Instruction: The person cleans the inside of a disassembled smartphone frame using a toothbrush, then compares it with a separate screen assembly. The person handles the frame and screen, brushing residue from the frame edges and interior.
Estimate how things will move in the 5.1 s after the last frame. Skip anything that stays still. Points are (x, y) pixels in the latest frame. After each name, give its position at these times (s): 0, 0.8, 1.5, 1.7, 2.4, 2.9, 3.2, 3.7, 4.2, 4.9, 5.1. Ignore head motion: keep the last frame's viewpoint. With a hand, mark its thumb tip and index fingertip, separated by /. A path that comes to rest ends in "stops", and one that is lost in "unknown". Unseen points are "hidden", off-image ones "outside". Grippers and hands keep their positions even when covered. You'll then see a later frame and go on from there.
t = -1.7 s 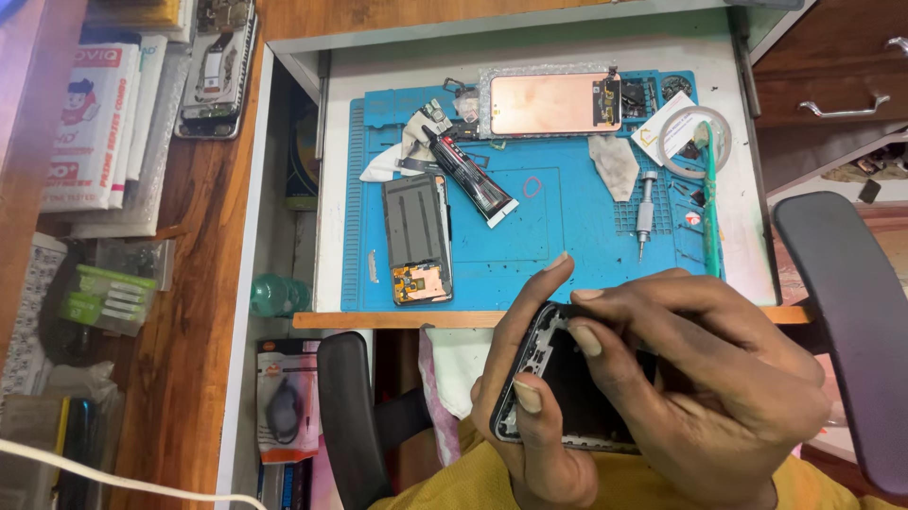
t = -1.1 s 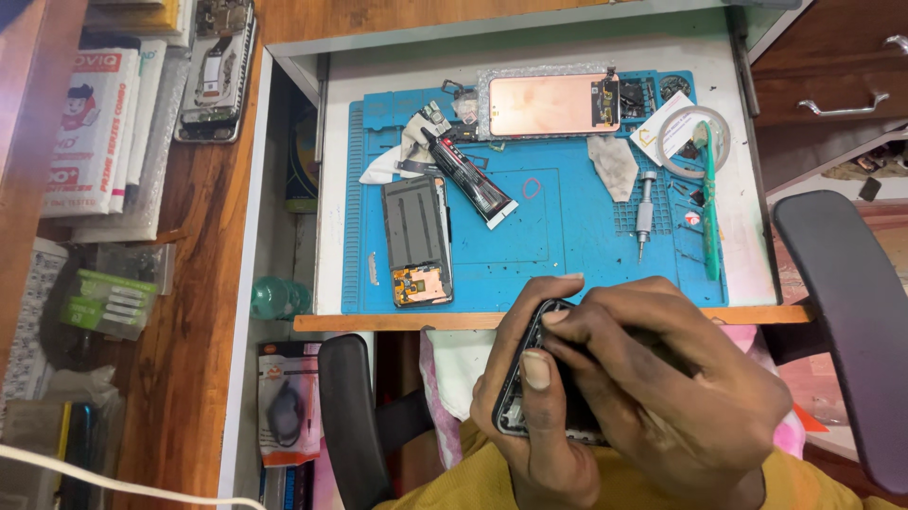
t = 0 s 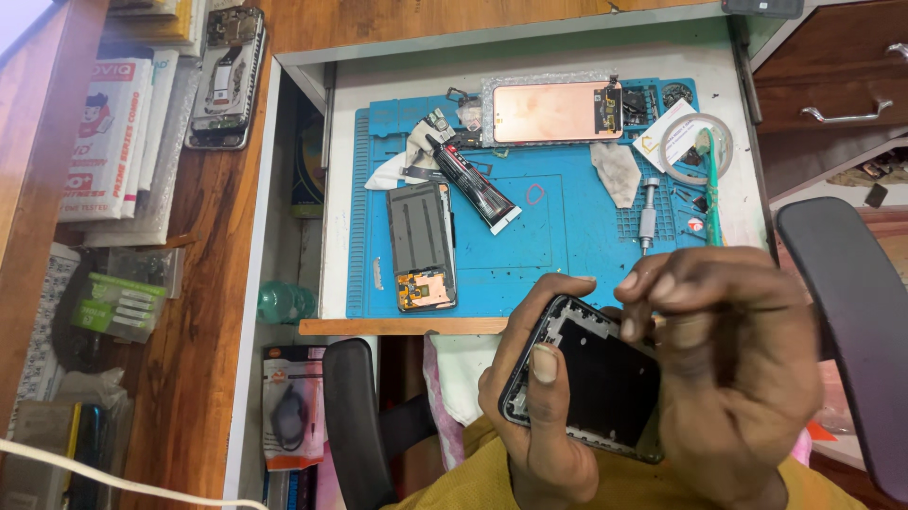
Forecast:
black smartphone frame: (587, 380) (592, 383) (586, 385) (584, 385) (576, 393) (574, 394) (573, 390) (569, 388) (570, 388) stops
thin metal scraper blade: hidden (843, 305) (596, 327) (584, 327) (566, 328) hidden hidden hidden hidden hidden hidden
left hand: (543, 339)/(570, 282) (533, 354)/(574, 282) (537, 357)/(561, 302) (532, 358)/(564, 288) (516, 379)/(553, 299) (522, 374)/(557, 303) (527, 358)/(564, 299) (519, 356)/(557, 291) (508, 385)/(551, 296) (523, 358)/(560, 301) (514, 366)/(551, 301)
right hand: (673, 297)/(676, 298) (826, 287)/(776, 270) (603, 334)/(619, 296) (586, 339)/(613, 299) (574, 335)/(598, 307) (562, 349)/(575, 316) (559, 340)/(578, 314) (563, 317)/(584, 288) (567, 319)/(591, 287) (562, 329)/(576, 300) (552, 332)/(566, 306)

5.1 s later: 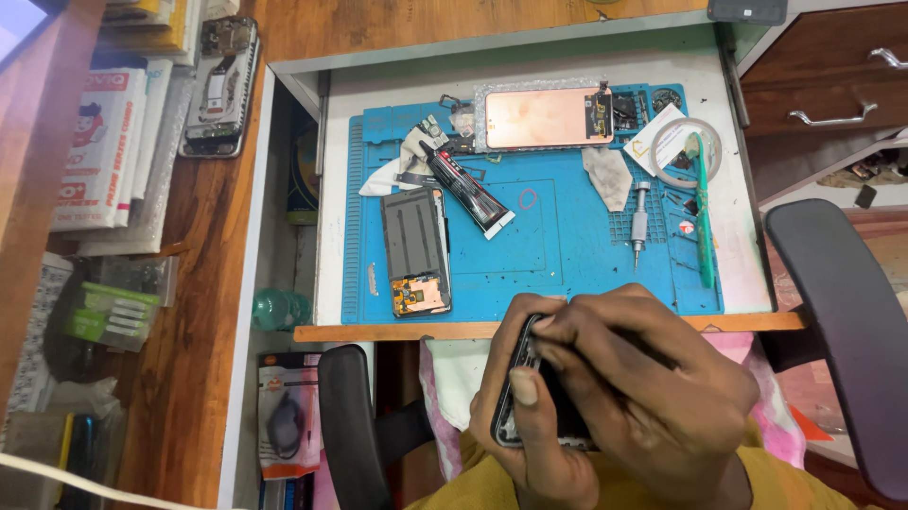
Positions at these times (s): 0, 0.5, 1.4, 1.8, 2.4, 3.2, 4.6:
left hand: (510, 365)/(547, 300) (506, 368)/(555, 290) (514, 367)/(556, 299) (518, 377)/(556, 298) (510, 385)/(550, 297) (497, 388)/(553, 300) (497, 383)/(550, 296)
right hand: (548, 331)/(562, 305) (563, 323)/(579, 294) (551, 356)/(562, 324) (558, 334)/(571, 308) (549, 345)/(559, 314) (546, 348)/(552, 317) (560, 322)/(574, 295)

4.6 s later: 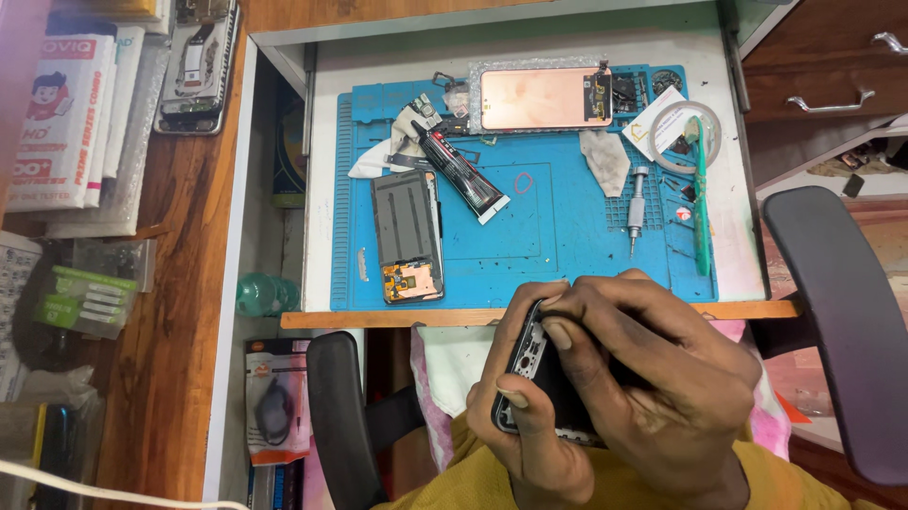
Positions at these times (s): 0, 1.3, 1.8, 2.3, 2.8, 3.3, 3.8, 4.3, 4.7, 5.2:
left hand: (497, 384)/(549, 288) (507, 351)/(557, 278) (482, 377)/(544, 278) (467, 371)/(541, 269) (473, 377)/(550, 278) (474, 377)/(552, 284) (474, 378)/(556, 287) (483, 390)/(556, 296) (481, 382)/(551, 288) (483, 373)/(553, 286)
right hand: (560, 316)/(576, 288) (565, 301)/(583, 275) (593, 308)/(607, 269) (567, 312)/(588, 270) (551, 321)/(574, 293) (564, 308)/(587, 273) (567, 308)/(589, 279) (569, 314)/(587, 284) (542, 331)/(565, 301) (555, 319)/(572, 294)

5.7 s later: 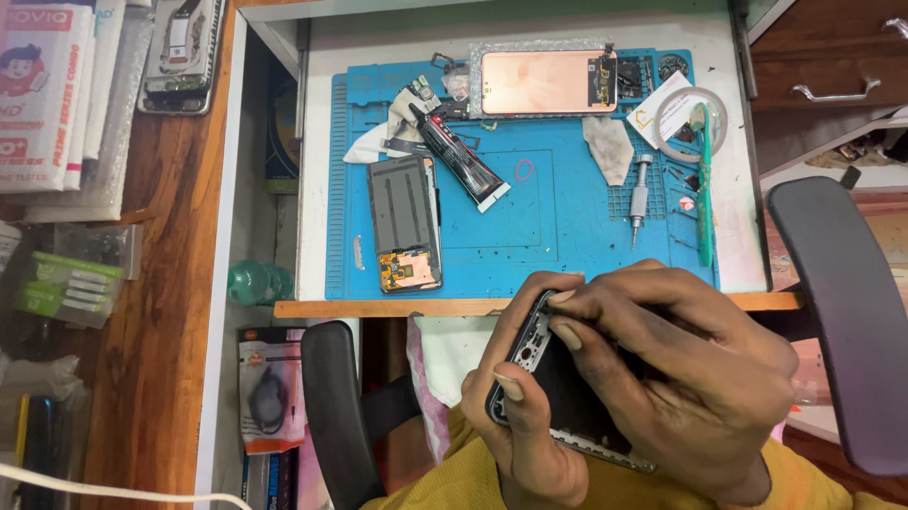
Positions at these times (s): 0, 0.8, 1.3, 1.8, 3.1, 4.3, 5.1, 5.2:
left hand: (498, 369)/(557, 284) (497, 383)/(557, 288) (496, 380)/(557, 289) (488, 375)/(561, 283) (483, 378)/(546, 280) (506, 335)/(545, 271) (505, 357)/(551, 278) (507, 354)/(549, 279)
right hand: (564, 312)/(579, 286) (576, 307)/(598, 278) (541, 346)/(568, 308) (559, 325)/(579, 296) (550, 330)/(568, 298) (548, 317)/(561, 289) (555, 319)/(568, 287) (555, 321)/(567, 289)

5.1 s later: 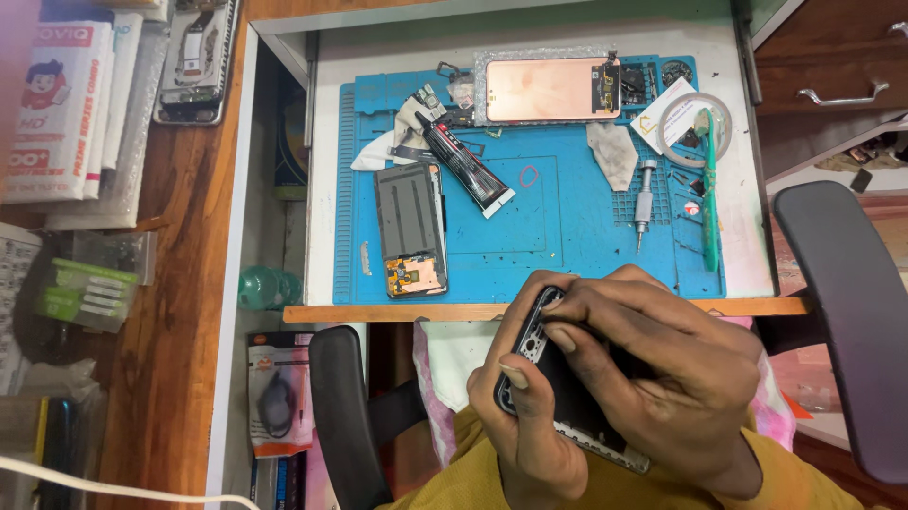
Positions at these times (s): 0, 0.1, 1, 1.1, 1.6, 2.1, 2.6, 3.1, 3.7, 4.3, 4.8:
left hand: (506, 357)/(552, 281) (508, 354)/(550, 282) (510, 353)/(558, 281) (507, 370)/(564, 286) (508, 384)/(561, 289) (517, 388)/(566, 296) (523, 397)/(564, 290) (522, 395)/(564, 295) (527, 403)/(568, 306) (512, 392)/(561, 289) (510, 370)/(550, 287)
right hand: (556, 321)/(568, 289) (556, 323)/(568, 291) (563, 323)/(578, 298) (565, 328)/(580, 300) (563, 337)/(581, 306) (569, 323)/(587, 298) (567, 329)/(586, 303) (559, 348)/(574, 318) (562, 332)/(582, 304) (564, 325)/(578, 297) (554, 324)/(568, 299)

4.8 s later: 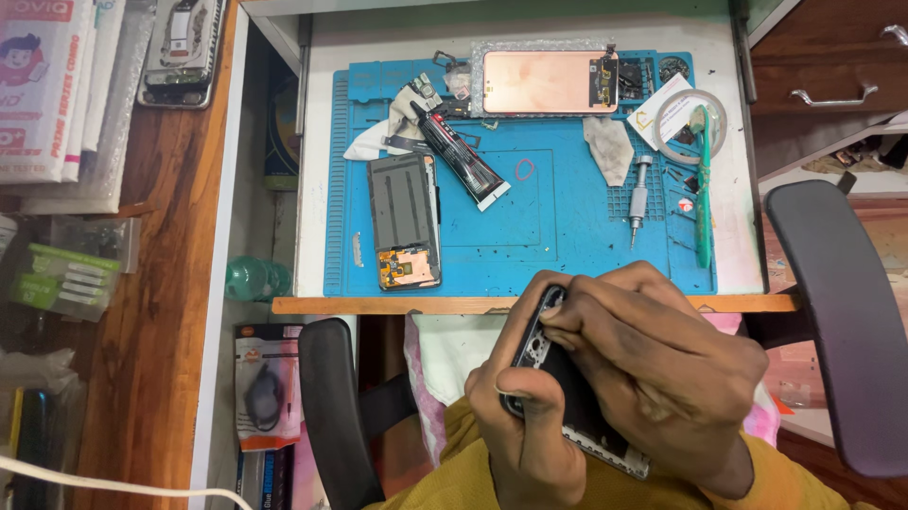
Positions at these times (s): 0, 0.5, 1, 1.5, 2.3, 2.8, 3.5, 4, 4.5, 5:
left hand: (511, 367)/(550, 284) (512, 378)/(557, 280) (514, 383)/(568, 285) (528, 376)/(556, 290) (518, 374)/(553, 281) (521, 377)/(558, 286) (525, 378)/(557, 284) (527, 385)/(565, 289) (526, 387)/(564, 289) (520, 377)/(557, 284)

